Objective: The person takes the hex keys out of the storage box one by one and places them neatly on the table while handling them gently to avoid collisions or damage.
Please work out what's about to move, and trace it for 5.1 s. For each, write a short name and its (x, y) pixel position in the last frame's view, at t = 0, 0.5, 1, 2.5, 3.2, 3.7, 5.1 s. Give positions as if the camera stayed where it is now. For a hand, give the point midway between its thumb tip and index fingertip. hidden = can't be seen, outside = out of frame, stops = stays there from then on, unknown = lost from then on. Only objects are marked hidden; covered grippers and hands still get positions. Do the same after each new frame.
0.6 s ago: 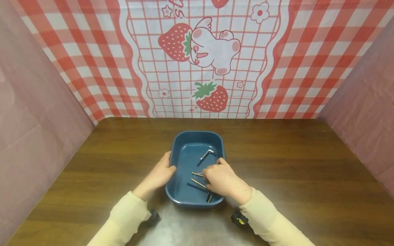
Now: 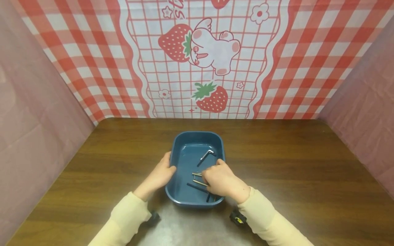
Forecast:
long brass-colored hex key: (206, 185) (206, 185) (204, 179) (219, 151) (239, 148) (233, 154) (232, 165)
right hand: (212, 185) (213, 184) (211, 180) (223, 150) (240, 144) (236, 151) (235, 160)

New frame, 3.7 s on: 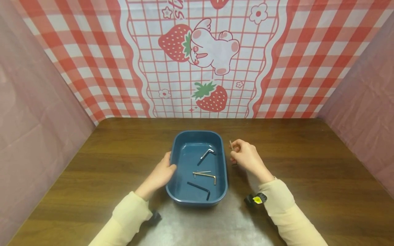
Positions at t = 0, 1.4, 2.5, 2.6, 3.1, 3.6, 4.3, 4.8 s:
long brass-colored hex key: (233, 152) (232, 164) (233, 166) stops
right hand: (236, 150) (235, 159) (235, 158) (235, 158) (235, 158) (235, 153) (233, 150) (231, 149)

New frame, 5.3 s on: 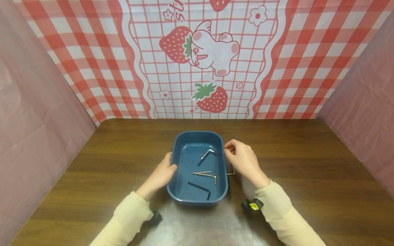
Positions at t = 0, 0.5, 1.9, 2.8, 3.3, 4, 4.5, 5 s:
right hand: (228, 149) (225, 151) (211, 164) (206, 169) (204, 171) (203, 178) (205, 183) (207, 185)

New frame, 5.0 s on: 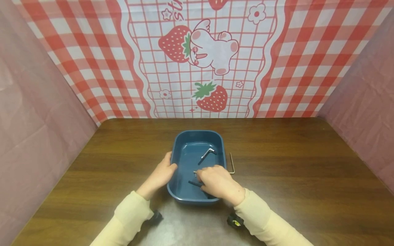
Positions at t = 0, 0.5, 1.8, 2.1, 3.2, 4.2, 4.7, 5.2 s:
long black hex key: (201, 186) (201, 185) (201, 182) (201, 181) (202, 174) (204, 170) (206, 166) (208, 163)
right hand: (207, 184) (208, 184) (206, 180) (206, 178) (206, 174) (207, 170) (209, 166) (210, 163)

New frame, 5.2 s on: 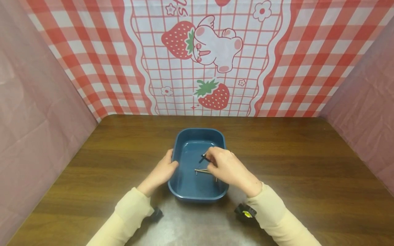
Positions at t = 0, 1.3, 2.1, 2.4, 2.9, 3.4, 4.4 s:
long black hex key: (210, 161) (217, 156) (220, 155) (221, 153) (223, 152) (227, 151) (232, 149)
right hand: (212, 162) (219, 156) (222, 154) (223, 153) (226, 151) (228, 149) (234, 147)

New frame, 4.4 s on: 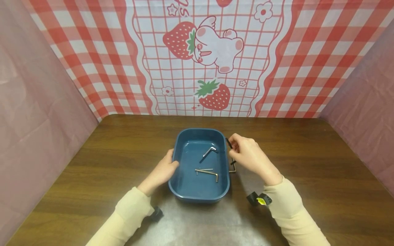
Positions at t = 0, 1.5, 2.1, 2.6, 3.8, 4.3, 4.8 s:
long black hex key: (232, 149) (240, 147) (241, 149) (243, 151) (244, 161) stops
right hand: (235, 147) (242, 146) (243, 147) (246, 149) (247, 158) stops

